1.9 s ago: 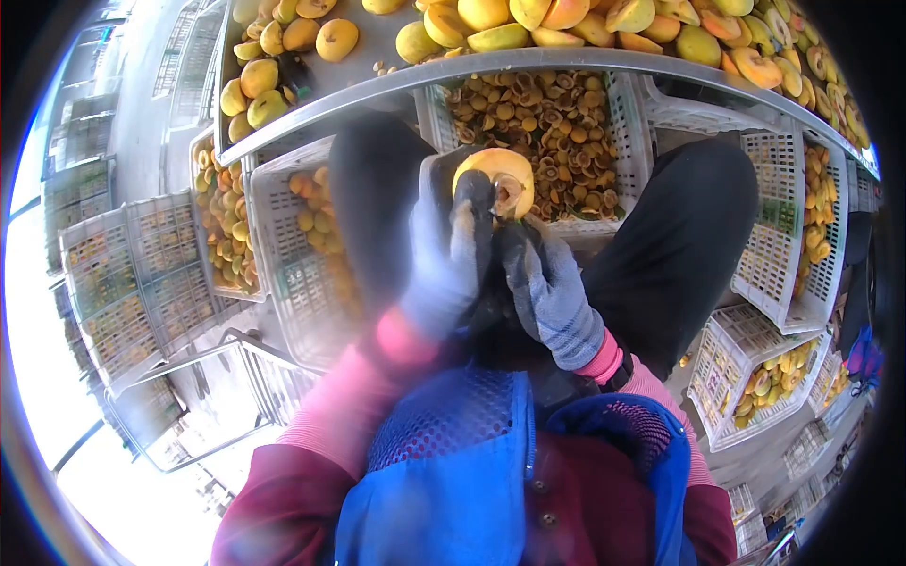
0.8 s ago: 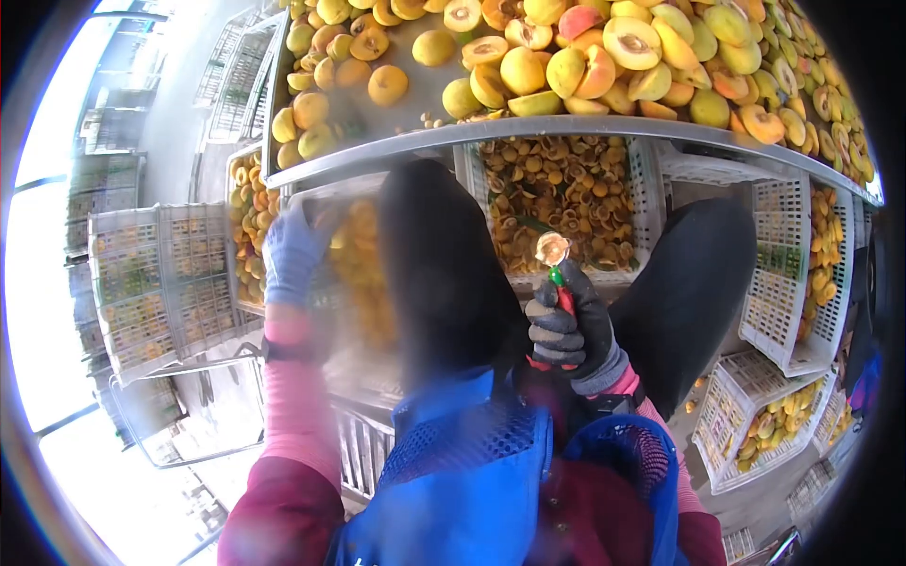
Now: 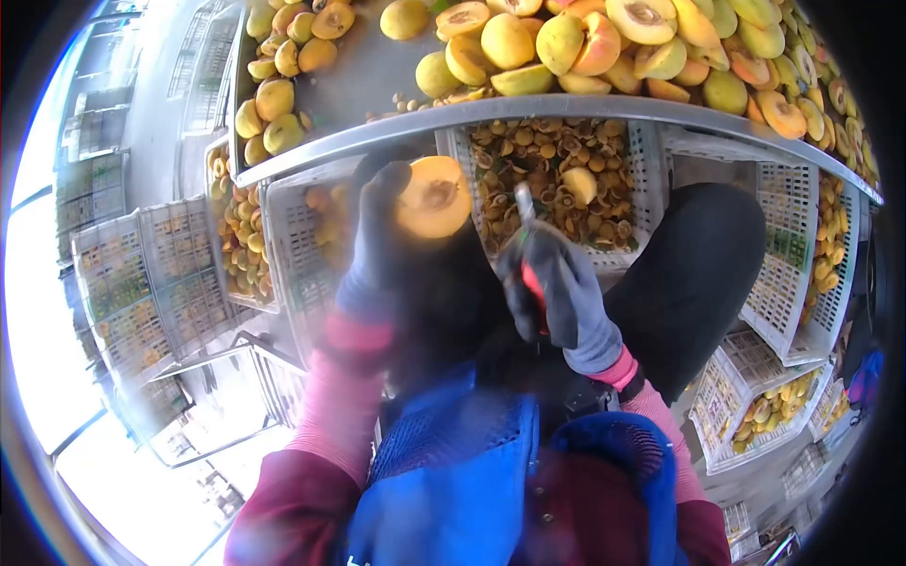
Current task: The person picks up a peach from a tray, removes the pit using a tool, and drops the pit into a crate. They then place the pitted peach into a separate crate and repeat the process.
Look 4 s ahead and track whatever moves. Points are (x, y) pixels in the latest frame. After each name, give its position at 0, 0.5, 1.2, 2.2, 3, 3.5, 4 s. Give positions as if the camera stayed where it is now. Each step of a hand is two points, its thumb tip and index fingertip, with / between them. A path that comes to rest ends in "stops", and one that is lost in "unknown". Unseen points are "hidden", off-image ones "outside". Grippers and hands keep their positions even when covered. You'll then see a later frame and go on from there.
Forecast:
red and green pitting tool: (531, 262) (513, 275) (529, 323) (540, 263) (531, 267) (539, 326) (556, 293)
yellow peach half: (433, 197) (487, 239) (519, 255) hidden hidden hidden hidden
yellow peach half: (439, 74) (439, 74) (439, 74) (435, 53) (512, 228) (528, 249) (452, 241)
left hand: (405, 165)/(448, 158) (474, 223)/(480, 209) (517, 244)/(530, 242) (444, 72)/(413, 38) (470, 206)/(509, 204) (528, 249)/(531, 215) (420, 224)/(415, 198)
right hand: (522, 262)/(502, 251) (505, 291)/(511, 253) (534, 289)/(533, 345) (551, 225)/(525, 268) (518, 286)/(512, 251) (549, 290)/(519, 338) (557, 269)/(553, 324)

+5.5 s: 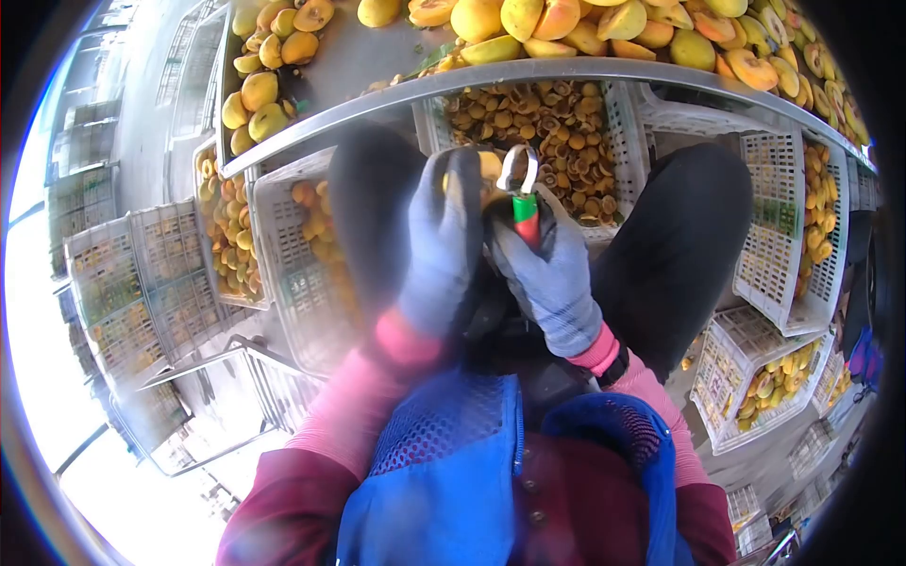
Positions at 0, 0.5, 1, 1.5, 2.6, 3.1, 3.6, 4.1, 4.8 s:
red and green pitting tool: (525, 215) (511, 235) (515, 248) (528, 265) (544, 219) (559, 227) (549, 170) (526, 208) (524, 239)
yellow peach half: (481, 177) (489, 200) (504, 214) (497, 217) hidden hidden hidden hidden hidden
yellow peach half: hidden hidden hidden hidden (458, 36) (399, 71) (485, 141) (473, 183) (504, 202)
left hand: (465, 155)/(477, 155) (454, 170)/(487, 167) (497, 208)/(493, 180) (483, 183)/(496, 184) outside (448, 31)/outside (478, 147)/(467, 78) (462, 190)/(451, 154) (481, 182)/(495, 170)
right hand: (499, 222)/(506, 206) (501, 251)/(505, 222) (505, 267)/(498, 244) (546, 231)/(543, 296) (556, 179)/(526, 222) (563, 198)/(538, 225) (539, 152)/(520, 161) (508, 227)/(509, 194) (519, 261)/(528, 227)

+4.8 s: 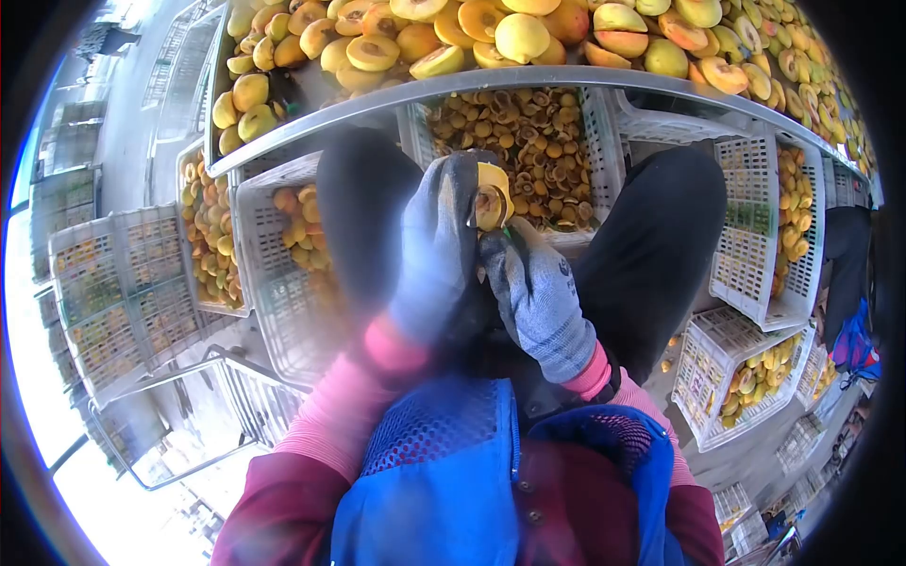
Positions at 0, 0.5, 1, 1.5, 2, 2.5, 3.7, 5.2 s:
red and green pitting tool: (508, 232) (496, 245) (524, 258) (571, 237) (577, 209) (527, 196) (528, 243) (505, 251)
yellow peach half: (490, 195) (491, 211) (482, 212) hidden hidden hidden hidden hidden
orange peach half: hidden hidden hidden (502, 170) (506, 167) (511, 164) (517, 197) (500, 207)
left hand: (469, 175)/(481, 166) (468, 190)/(485, 184) (469, 188)/(486, 191) (453, 140)/(438, 122) (506, 206)/(485, 180) (500, 132)/(519, 127) (486, 167)/(508, 162) (473, 177)/(494, 175)
right hand: (504, 253)/(511, 221) (491, 262)/(480, 257) (540, 227)/(537, 281) (589, 199)/(566, 209) (596, 184)/(567, 194) (524, 219)/(523, 204) (515, 263)/(521, 218) (517, 231)/(522, 283)

